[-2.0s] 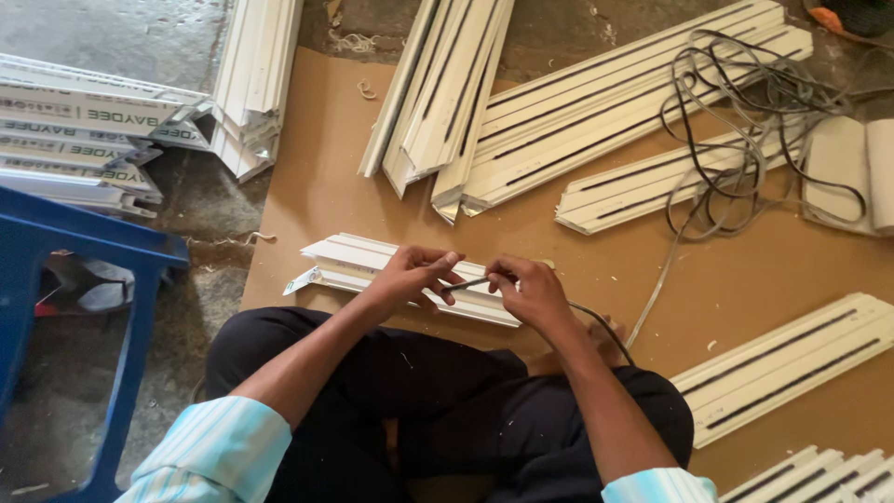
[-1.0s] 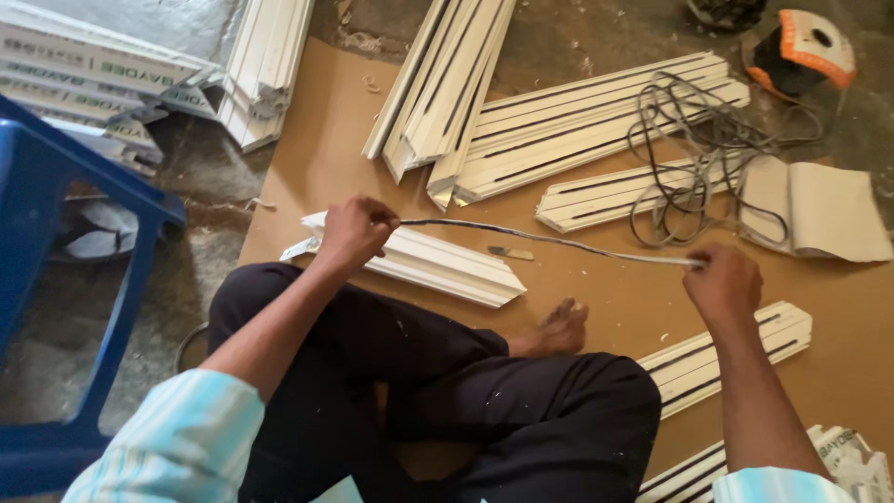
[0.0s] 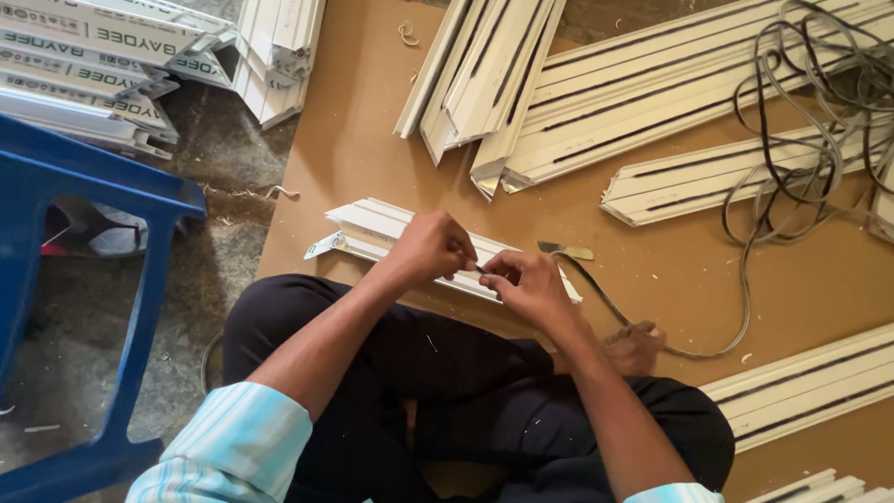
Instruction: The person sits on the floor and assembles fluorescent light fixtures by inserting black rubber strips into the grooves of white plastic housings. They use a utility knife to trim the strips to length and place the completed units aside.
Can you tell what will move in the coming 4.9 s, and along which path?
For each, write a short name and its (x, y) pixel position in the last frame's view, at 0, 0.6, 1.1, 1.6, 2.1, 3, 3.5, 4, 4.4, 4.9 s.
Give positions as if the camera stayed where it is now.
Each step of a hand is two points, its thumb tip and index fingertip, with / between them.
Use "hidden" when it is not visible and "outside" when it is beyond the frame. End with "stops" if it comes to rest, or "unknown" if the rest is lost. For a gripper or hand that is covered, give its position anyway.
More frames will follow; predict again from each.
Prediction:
long black rubber strip: (481, 270) (494, 257) (489, 257) (485, 241) (468, 237) (456, 241) (456, 237) (457, 237) (486, 265) (497, 260)
left hand: (467, 262)/(472, 257) (447, 241)/(450, 238) (461, 238)/(458, 238) (440, 217)/(440, 216) (379, 200)/(378, 213) (361, 203)/(360, 205) (360, 203)/(359, 204) (366, 196)/(362, 189) (481, 250)/(480, 206) (493, 270)/(500, 258)
right hand: (485, 277)/(486, 270) (523, 269)/(524, 268) (515, 267)/(515, 266) (529, 266)/(531, 260) (542, 268)/(544, 262) (539, 268)/(540, 263) (540, 262)/(542, 259) (542, 262)/(541, 260) (487, 277)/(486, 270) (491, 269)/(509, 241)

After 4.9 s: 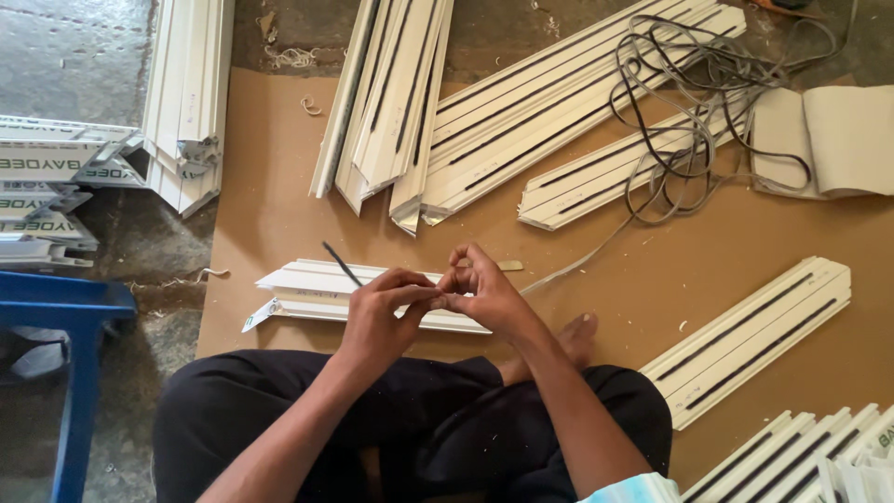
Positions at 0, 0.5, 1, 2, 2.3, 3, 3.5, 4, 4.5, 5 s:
long black rubber strip: (439, 291) (443, 299) (435, 299) (408, 283) (394, 268) (415, 279) (427, 274) (440, 279) (444, 282) (449, 290)
utility knife blade: (508, 265) (508, 265) (508, 265) (508, 265) (508, 265) (482, 284) (504, 297) (374, 334) (379, 325) (388, 333)
left hand: (435, 300)/(438, 287) (441, 307)/(436, 306) (430, 311)/(426, 312) (392, 262)/(391, 263) (369, 246)/(369, 246) (402, 261)/(384, 253) (421, 255)/(404, 248) (429, 275)/(419, 262) (437, 286)/(428, 269) (446, 295)/(437, 276)
right hand: (437, 300)/(448, 270) (451, 295)/(467, 261) (441, 301)/(452, 258) (552, 265)/(553, 258) (520, 272)/(517, 249) (515, 286)/(522, 276) (566, 302)/(561, 301) (470, 322)/(464, 318) stops

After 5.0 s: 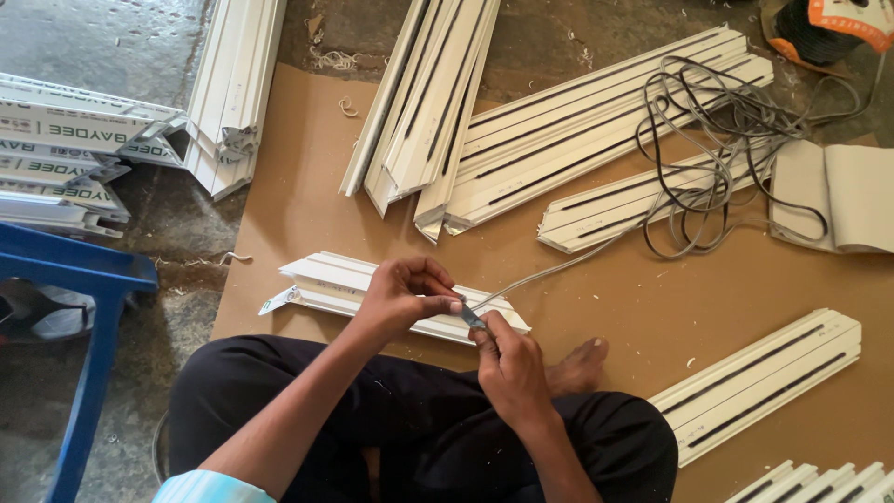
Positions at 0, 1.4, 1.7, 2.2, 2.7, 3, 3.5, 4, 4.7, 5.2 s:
long black rubber strip: (462, 300) (444, 292) (463, 283) (475, 282) (473, 294) (466, 306) (503, 291) (542, 293) (471, 319) (493, 302)
utility knife blade: (472, 319) (703, 315) (750, 344) (502, 320) (511, 306) (507, 301) (589, 276) (676, 296) (523, 311) (565, 290)
left hand: (459, 305)/(451, 285) (411, 311)/(422, 305) (451, 311)/(458, 314) (449, 308)/(449, 317) (456, 311)/(455, 322) (462, 312)/(458, 325) (465, 306)/(469, 324) (436, 304)/(440, 310) (468, 322)/(471, 307) (462, 304)/(472, 325)
right hand: (478, 331)/(478, 326) (677, 318)/(669, 335) (704, 357)/(707, 363) (492, 322)/(486, 309) (472, 302)/(476, 288) (471, 298)/(464, 296) (560, 263)/(555, 270) (658, 272)/(650, 278) (485, 307)/(481, 310) (537, 277)/(529, 278)

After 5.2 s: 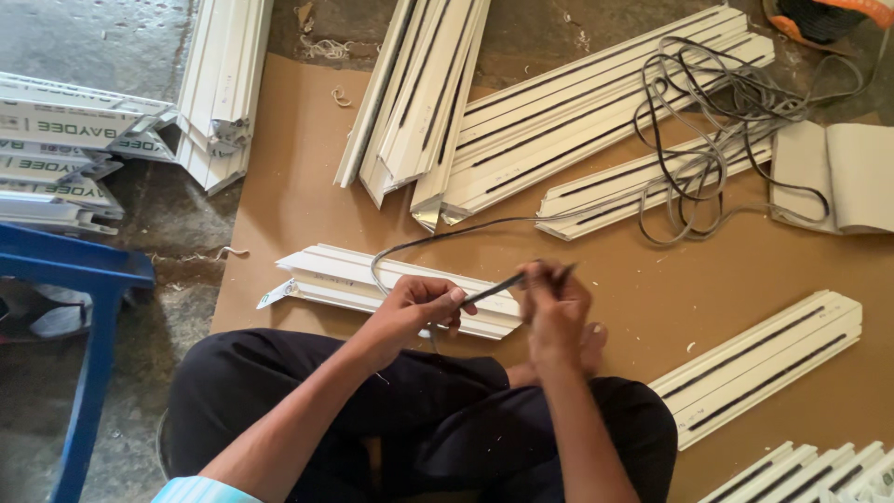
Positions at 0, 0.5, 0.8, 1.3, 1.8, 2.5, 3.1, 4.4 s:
long black rubber strip: (492, 291) (533, 280) (537, 280) (541, 289) (540, 292) (542, 294) (527, 290) (470, 297)
utility knife blade: (563, 277) (664, 279) (676, 284) (686, 289) (689, 290) (692, 291) (668, 279) (459, 328)
left hand: (461, 293)/(471, 314) (443, 294)/(450, 306) (439, 297)/(449, 291) (435, 309)/(446, 302) (435, 314)/(440, 309) (431, 314)/(438, 315) (414, 309)/(420, 311) (453, 316)/(451, 275)
right hand: (536, 265)/(528, 267) (635, 258)/(627, 262) (650, 259)/(641, 264) (660, 266)/(654, 269) (665, 265)/(656, 274) (666, 265)/(657, 273) (640, 264)/(635, 269) (469, 343)/(460, 326)

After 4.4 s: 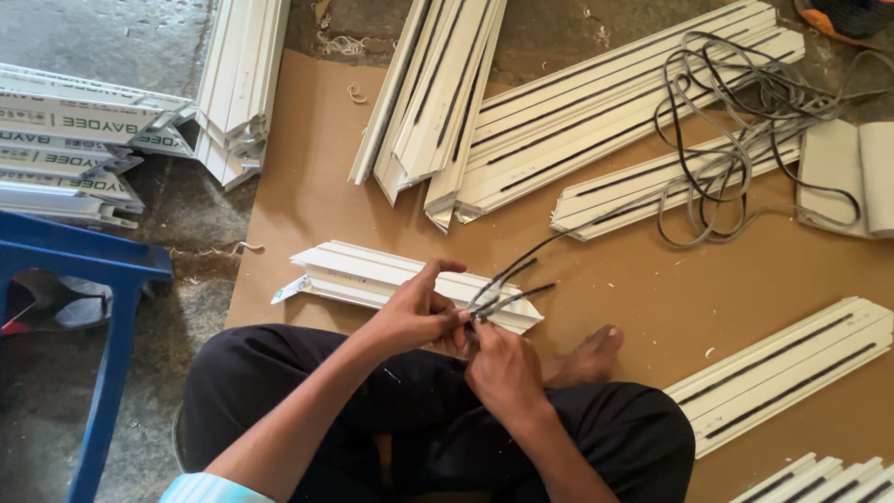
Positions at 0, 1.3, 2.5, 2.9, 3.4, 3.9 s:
long black rubber strip: (482, 296) (497, 290) (525, 322) (513, 319) (474, 304) (486, 293)
utility knife blade: (471, 327) (489, 314) (497, 337) (506, 330) (687, 306) (600, 304)
left hand: (464, 315)/(463, 274) (480, 309)/(490, 308) (493, 346)/(477, 365) (492, 333)/(470, 355) (452, 306)/(445, 320) (470, 310)/(454, 334)
right hand: (481, 342)/(472, 325) (499, 326)/(489, 300) (504, 345)/(527, 310) (508, 337)/(535, 318) (662, 319)/(709, 316) (591, 315)/(605, 283)

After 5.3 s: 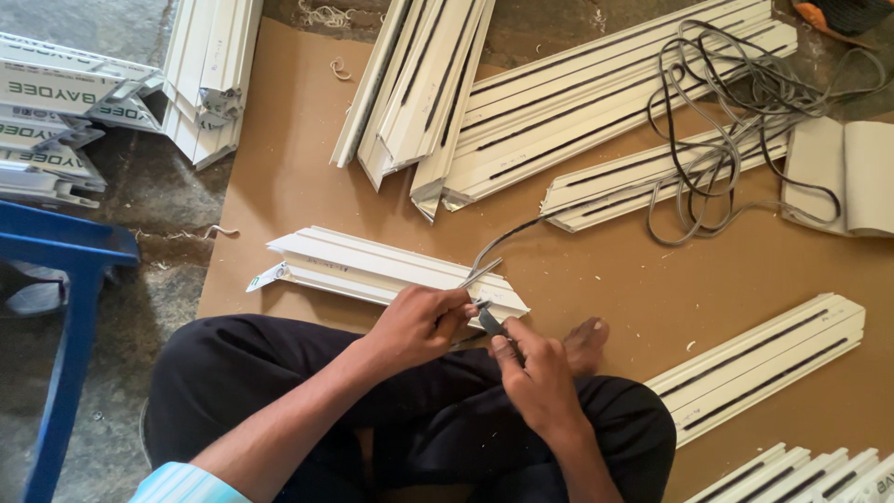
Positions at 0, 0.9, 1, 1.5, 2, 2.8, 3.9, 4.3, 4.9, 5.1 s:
long black rubber strip: (472, 275) (461, 276) (459, 277) (457, 279) (467, 287) (477, 301) (467, 324) (490, 316) (472, 325) (459, 264)
utility knife blade: (490, 321) (492, 327) (492, 329) (496, 324) (499, 320) (504, 327) (556, 336) (481, 336) (669, 347) (647, 338)
bunch of short rubber strips: hidden hidden hidden hidden hidden hidden hidden hidden (623, 340) (599, 335)
left hand: (472, 309)/(473, 310) (472, 324)/(458, 321) (466, 326)/(461, 319) (476, 330)/(464, 327) (482, 339)/(477, 341) (490, 343)/(480, 347) (422, 291)/(417, 323) (450, 299)/(444, 336) (427, 249)/(441, 273) (435, 154)/(450, 172)
right hand: (496, 337)/(500, 339) (500, 343)/(504, 358) (498, 342)/(504, 357) (500, 336)/(498, 352) (503, 333)/(489, 333) (514, 344)/(499, 343) (538, 341)/(544, 334) (451, 344)/(456, 328) (642, 334)/(631, 333) (622, 332)/(606, 332)

